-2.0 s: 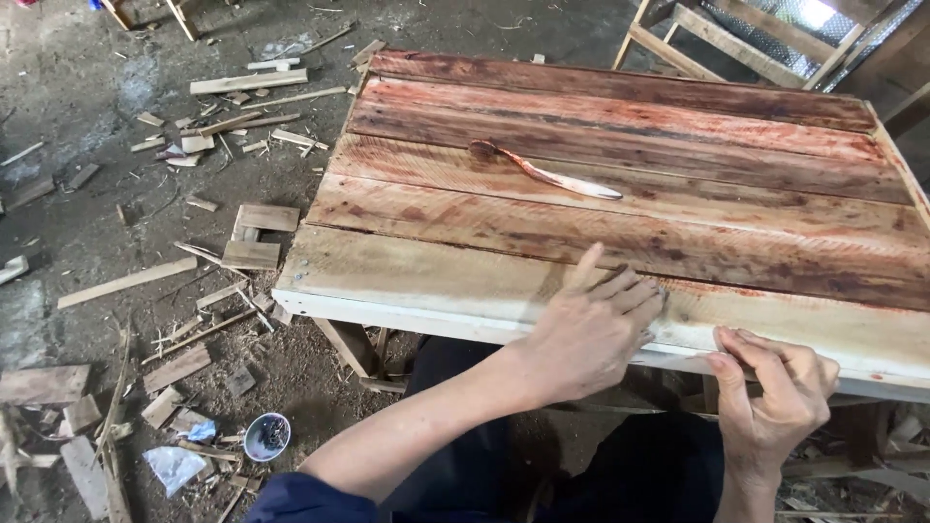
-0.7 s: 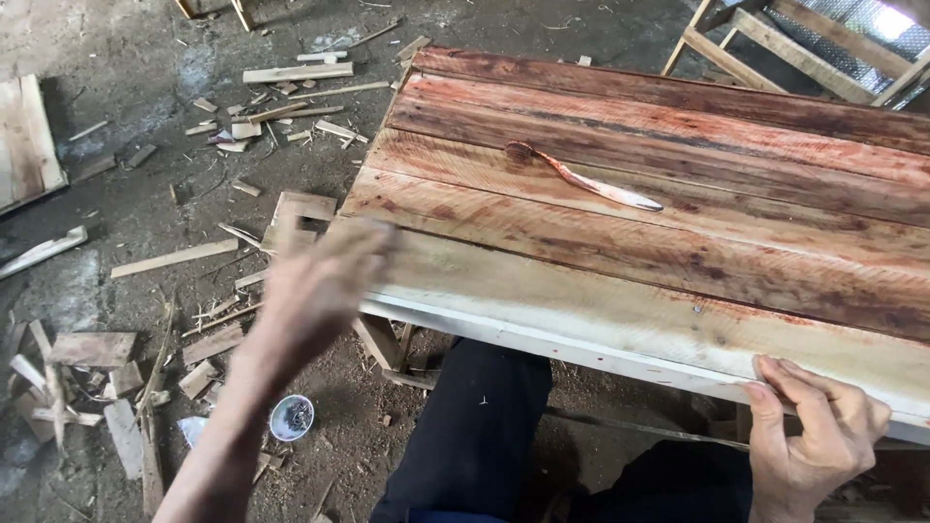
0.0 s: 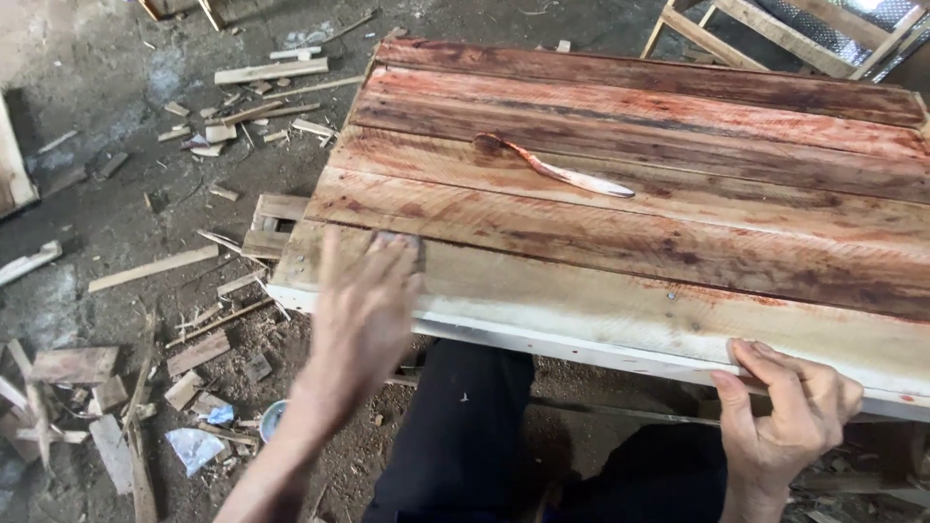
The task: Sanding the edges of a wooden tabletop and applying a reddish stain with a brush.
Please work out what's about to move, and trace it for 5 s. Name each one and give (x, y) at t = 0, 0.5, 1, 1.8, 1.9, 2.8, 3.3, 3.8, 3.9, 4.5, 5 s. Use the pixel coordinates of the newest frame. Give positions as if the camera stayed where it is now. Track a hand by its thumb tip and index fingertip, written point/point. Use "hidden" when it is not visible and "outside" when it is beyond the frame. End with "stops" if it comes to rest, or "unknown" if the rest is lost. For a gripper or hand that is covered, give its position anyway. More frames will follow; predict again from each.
folded piece of sandpaper: (400, 253) (513, 270) (412, 261) (282, 239) (249, 221) (309, 263) (297, 275) (330, 297) (328, 300) (492, 310) (437, 298)
left hand: (411, 303)/(437, 283) (523, 307)/(537, 271) (404, 283)/(415, 281) (296, 247)/(289, 221) (282, 242)/(273, 206) (318, 291)/(316, 253) (299, 303)/(308, 256) (363, 335)/(362, 290) (331, 323)/(341, 294) (505, 354)/(509, 310) (438, 330)/(435, 304)
right hand: (715, 358)/(741, 347) (721, 362)/(742, 347) (753, 380)/(749, 352) (755, 366)/(768, 350) (752, 365)/(764, 352) (736, 368)/(765, 340) (715, 369)/(759, 346) (712, 364)/(757, 347) (713, 363)/(760, 347) (712, 367)/(760, 355) (700, 379)/(747, 361)

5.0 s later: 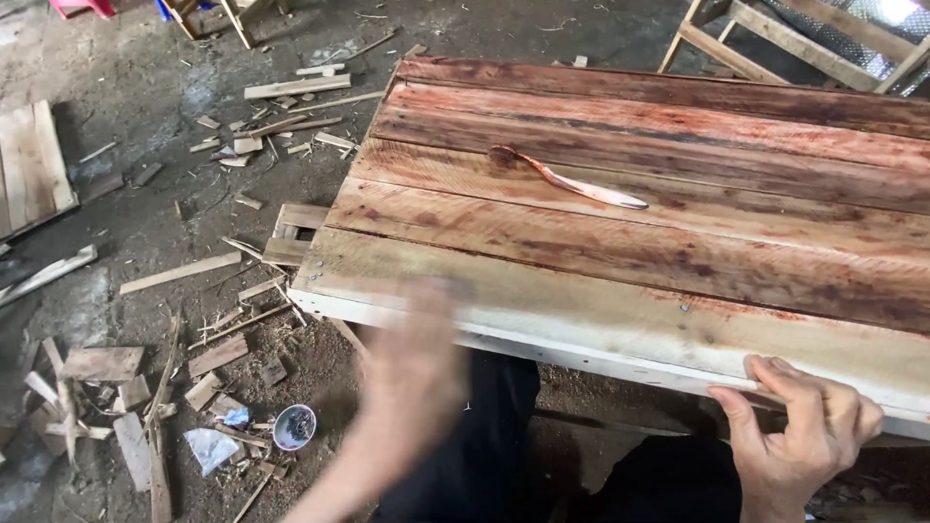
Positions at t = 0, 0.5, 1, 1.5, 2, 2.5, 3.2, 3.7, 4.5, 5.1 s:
folded piece of sandpaper: (443, 295) (440, 295) (339, 290) (351, 278) (345, 241) (399, 273) (540, 347) (871, 454) (656, 353) (699, 357)
left hand: (444, 326)/(441, 301) (459, 352)/(473, 314) (350, 310)/(371, 305) (363, 296)/(374, 268) (348, 267)/(374, 252) (399, 301)/(412, 258) (506, 328)/(540, 328) (572, 423)/(576, 395) (585, 367)/(584, 323) (595, 363)/(591, 323)
right hand: (709, 383)/(758, 366) (715, 381)/(763, 365) (719, 375)/(770, 360) (719, 371)/(767, 363) (718, 375)/(766, 359) (712, 381)/(758, 365) (640, 423)/(649, 365) (887, 446)/(887, 424) (691, 388)/(666, 354) (718, 395)/(698, 362)

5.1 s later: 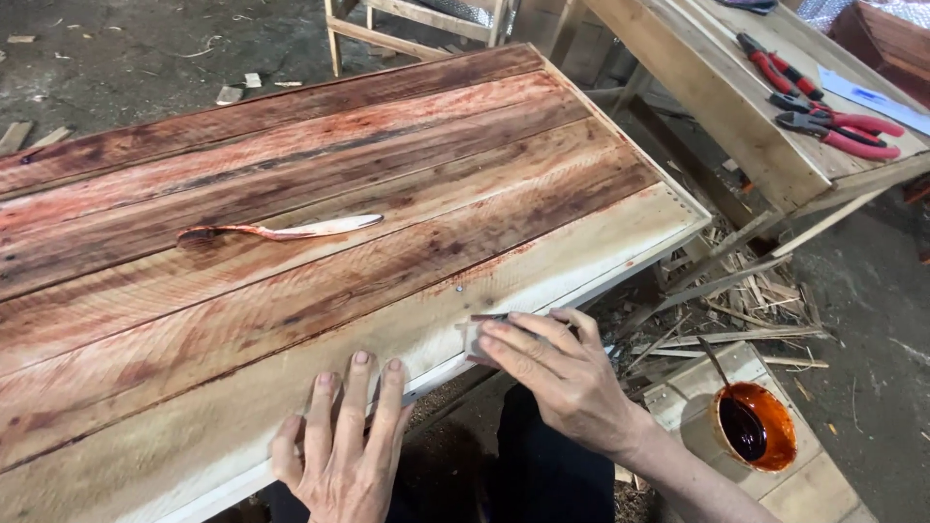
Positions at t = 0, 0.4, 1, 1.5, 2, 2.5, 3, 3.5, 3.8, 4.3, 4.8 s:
folded piece of sandpaper: (487, 336) (512, 316) (656, 233) (615, 273) (659, 235) (666, 221) (612, 263) (654, 232) (650, 233) (629, 239) (694, 205)
left hand: (417, 397)/(392, 365) (398, 381)/(404, 359) (392, 383)/(403, 361) (396, 385)/(404, 363) (399, 383)/(405, 362) (399, 380)/(404, 363) (398, 373)/(404, 361) (397, 389)/(403, 363) (396, 387)/(405, 364) (395, 389)/(403, 366) (395, 402)/(402, 366)
right hand: (515, 356)/(488, 340) (523, 335)/(502, 320) (666, 260)/(634, 240) (642, 260)/(612, 264) (673, 240)/(635, 238) (678, 227)/(642, 226) (651, 259)/(612, 246) (670, 246)/(628, 233) (657, 240)/(619, 238) (658, 253)/(619, 240) (730, 221)/(691, 195)

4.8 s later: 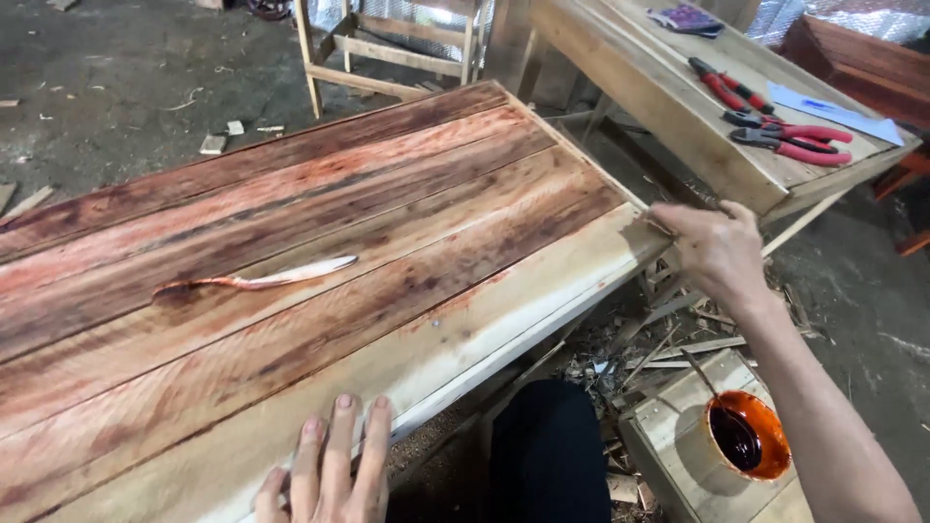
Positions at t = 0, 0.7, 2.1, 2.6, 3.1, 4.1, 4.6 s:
folded piece of sandpaper: (658, 219) (652, 219) (534, 117) (540, 115) (580, 153) (567, 277) (567, 266)
left hand: (374, 438)/(379, 402) (527, 360)/(526, 360) unknown
right hand: (693, 232)/(654, 210) (677, 236)/(643, 207) (546, 128)/(531, 122) (556, 127)/(536, 117) (609, 165)/(575, 149) (617, 293)/(567, 272) (601, 285)/(558, 278)

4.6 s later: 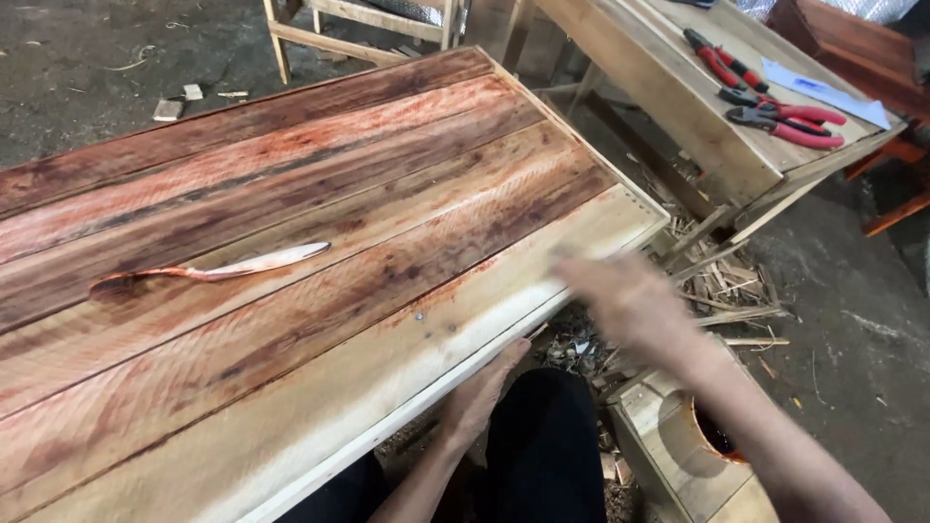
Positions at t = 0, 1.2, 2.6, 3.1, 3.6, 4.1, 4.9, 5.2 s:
folded piece of sandpaper: (564, 263) (471, 314) (619, 224) (628, 232) (540, 303) (641, 228) (560, 273) (593, 246)
left hand: (490, 342)/(521, 329) (497, 431)/(497, 407) (402, 400)/(427, 371) (406, 392)/(427, 371) (423, 390)/(427, 372) (407, 396)/(424, 371) (401, 393)/(427, 373) (401, 389)/(427, 370)
right hand: (598, 284)/(554, 276) (544, 321)/(477, 303) (638, 247)/(597, 223) (647, 263)/(595, 243) (591, 306)/(535, 294) (649, 246)/(611, 233) (596, 302)/(553, 282) (615, 274)/(566, 255)

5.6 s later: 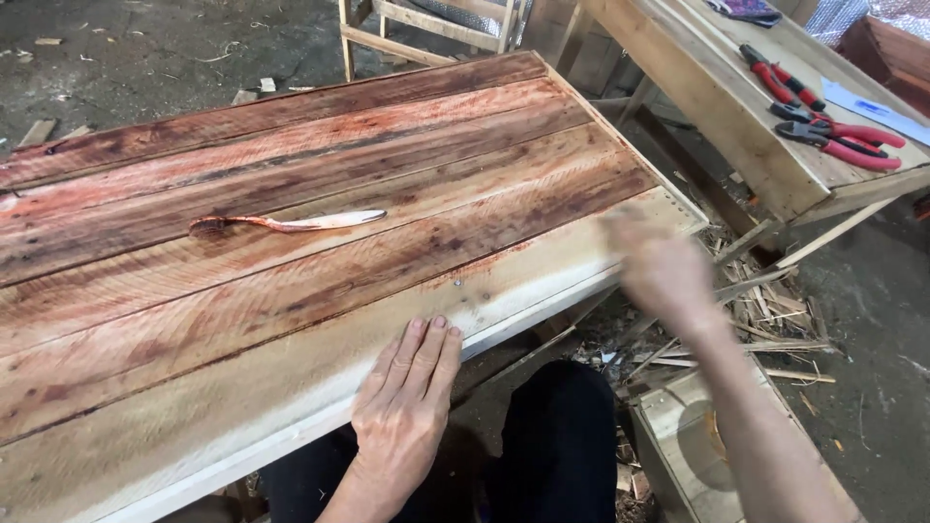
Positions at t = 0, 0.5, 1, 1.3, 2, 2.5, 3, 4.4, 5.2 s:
folded piece of sandpaper: (620, 224) (626, 212) (551, 240) (510, 286) (496, 280) (414, 354) (403, 367) (398, 324) (335, 345)
left hand: (438, 348)/(456, 332) (442, 352)/(456, 333) (434, 353)/(455, 330) (482, 363)/(469, 317) (521, 296)/(504, 285) (424, 394)/(448, 354) (410, 419)/(439, 375) (442, 368)/(418, 322) (336, 402)/(359, 353)
right hand: (647, 264)/(588, 224) (657, 255)/(619, 228) (585, 277)/(552, 249) (557, 272)/(536, 230) (596, 265)/(577, 248) (594, 274)/(575, 258) (592, 278)/(567, 256) (588, 279)/(559, 259) (585, 278)/(556, 258)

